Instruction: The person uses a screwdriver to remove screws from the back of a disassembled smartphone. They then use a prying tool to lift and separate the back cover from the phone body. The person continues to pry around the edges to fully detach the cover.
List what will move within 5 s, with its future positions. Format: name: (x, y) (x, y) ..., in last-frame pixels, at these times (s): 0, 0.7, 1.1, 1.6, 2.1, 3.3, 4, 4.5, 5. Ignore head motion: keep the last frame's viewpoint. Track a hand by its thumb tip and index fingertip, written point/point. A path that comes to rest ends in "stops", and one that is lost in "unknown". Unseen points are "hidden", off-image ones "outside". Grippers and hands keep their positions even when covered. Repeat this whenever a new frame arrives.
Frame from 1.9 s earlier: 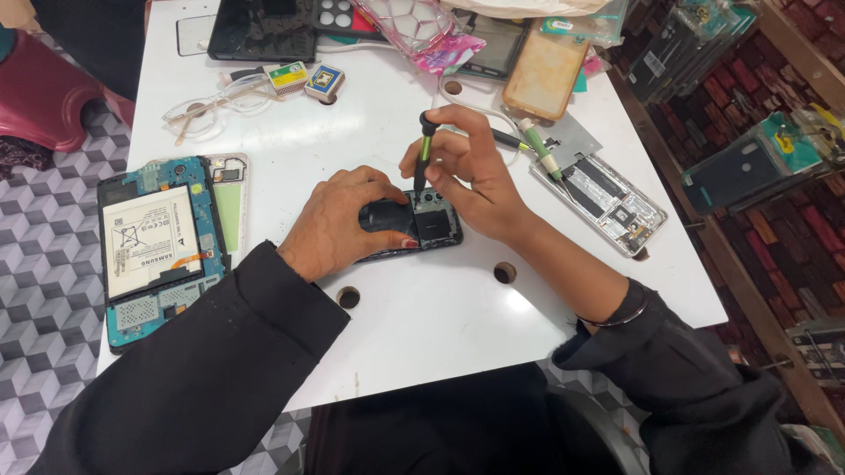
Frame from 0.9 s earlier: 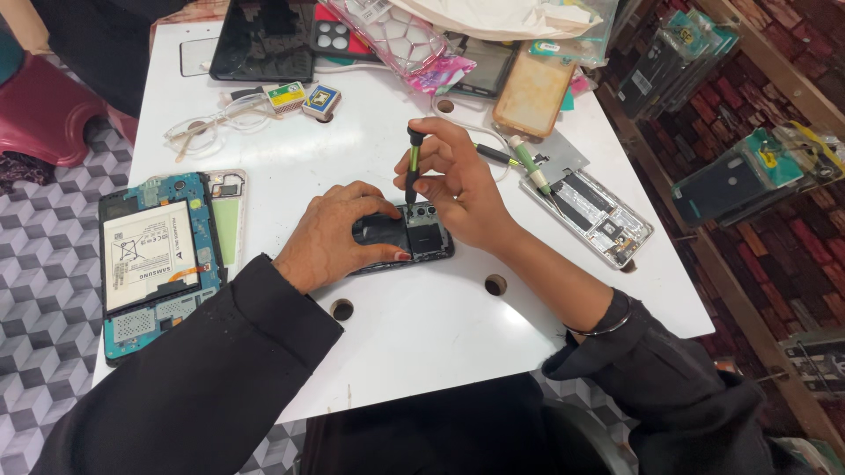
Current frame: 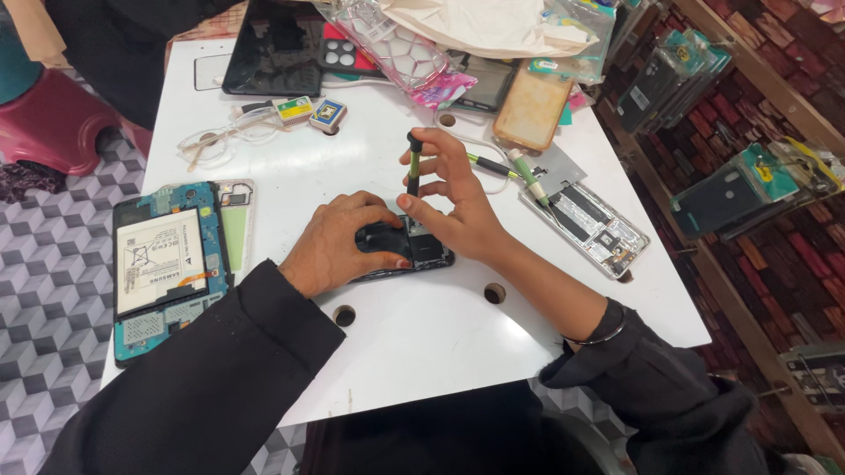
right hand: (405, 204)/(418, 138) (410, 196)/(417, 142) (409, 198)/(415, 141) (407, 203)/(413, 140) (422, 197)/(412, 125) (406, 206)/(411, 134) (427, 197)/(424, 134) (425, 199)/(420, 140) (416, 201)/(415, 138)

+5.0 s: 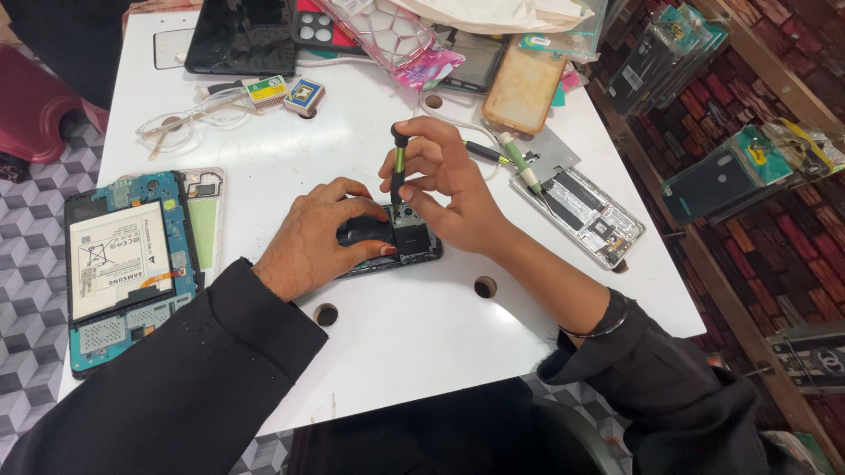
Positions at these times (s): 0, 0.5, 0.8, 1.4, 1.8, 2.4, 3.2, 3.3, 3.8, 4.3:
right hand: (404, 196)/(402, 129) (405, 187)/(400, 130) (399, 193)/(400, 129) (407, 192)/(407, 134) (401, 197)/(408, 133) (415, 189)/(414, 126) (403, 185)/(403, 127) (411, 184)/(408, 134) (414, 180)/(414, 125) (392, 197)/(403, 123)

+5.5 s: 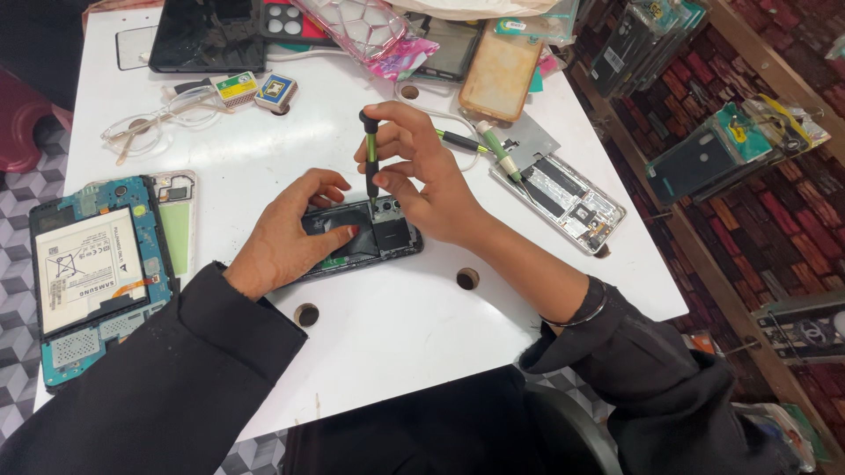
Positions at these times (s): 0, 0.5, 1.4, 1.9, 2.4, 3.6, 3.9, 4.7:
left hand: (351, 233)/(347, 196) (368, 250)/(356, 221) (366, 253)/(360, 222) stops
right hand: (383, 180)/(371, 110) (381, 178)/(366, 109) (363, 193)/(362, 126) (359, 193)/(362, 120) (368, 190)/(366, 119) (365, 192)/(363, 116) (387, 188)/(373, 121) (385, 189)/(372, 124)

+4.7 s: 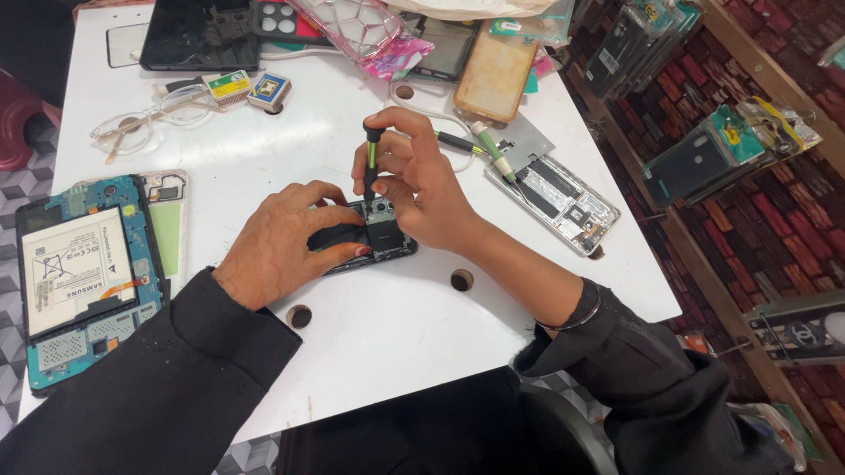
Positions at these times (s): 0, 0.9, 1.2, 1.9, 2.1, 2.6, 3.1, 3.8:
right hand: (382, 190)/(370, 124) (360, 193)/(359, 134) (369, 177)/(366, 130) (365, 194)/(364, 134) (368, 182)/(370, 126) (374, 186)/(361, 134) stops

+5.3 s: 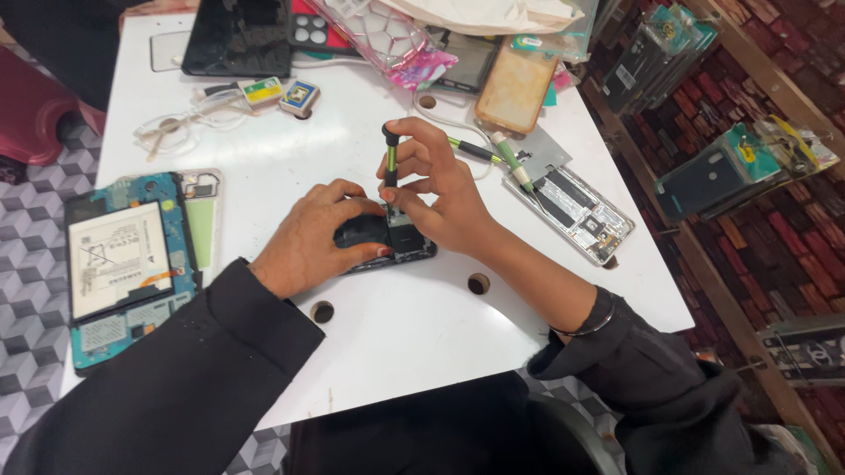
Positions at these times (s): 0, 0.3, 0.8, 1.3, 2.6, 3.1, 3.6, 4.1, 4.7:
black and green precision screwdriver: (391, 170) (381, 188) (428, 143) (419, 143) (395, 168) (406, 149) (422, 134) (417, 139) (427, 134)
left hand: (382, 256)/(381, 216) (388, 258)/(383, 222) (389, 256)/(391, 226) (386, 256)/(385, 226) (376, 233)/(372, 213) (395, 285)/(383, 208) (396, 268)/(382, 204) (398, 280)/(381, 191) (361, 227)/(334, 198)
right hand: (385, 197)/(394, 125) (384, 222)/(371, 151) (409, 171)/(461, 104) (401, 186)/(448, 98) (387, 200)/(403, 123) (397, 186)/(427, 104) (402, 170)/(455, 82) (398, 176)/(448, 85) (404, 171)/(458, 78)

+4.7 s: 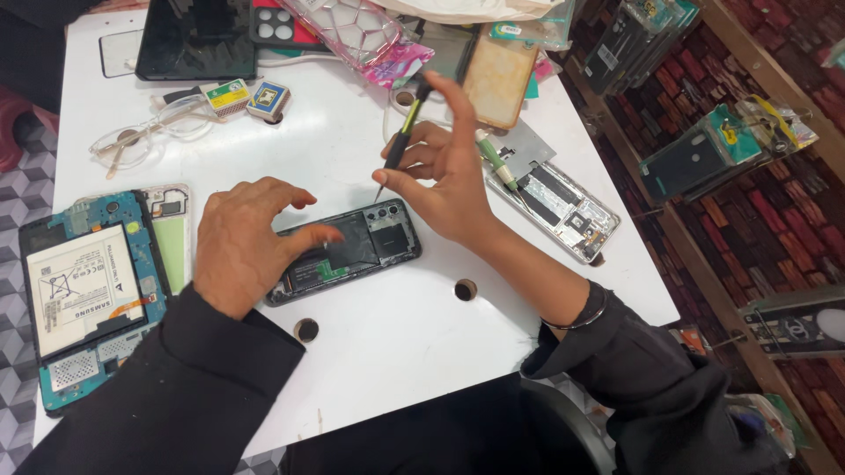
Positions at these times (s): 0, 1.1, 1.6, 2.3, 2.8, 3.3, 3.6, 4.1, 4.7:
black and green precision screwdriver: (401, 137) (398, 146) (364, 173) (349, 186) (340, 196) (349, 186) (352, 190) (368, 196) (349, 209)
disassembled black smartphone: (341, 251) (388, 234) (403, 231) (404, 234) (405, 236) (409, 238) stops
left hand: (337, 237)/(307, 208) (339, 289)/(328, 210) (361, 286)/(340, 213) (363, 288)/(342, 212) (362, 292)/(337, 219) (366, 292)/(343, 211) (367, 293)/(346, 214) (365, 295)/(352, 210) (350, 236)/(346, 223)
right hand: (379, 177)/(432, 78) (381, 183)/(420, 82) (350, 211)/(380, 118) (342, 222)/(355, 136) (347, 205)/(328, 156) (339, 205)/(346, 153) (358, 189)/(352, 142) (350, 205)/(371, 170) (343, 227)/(345, 192)

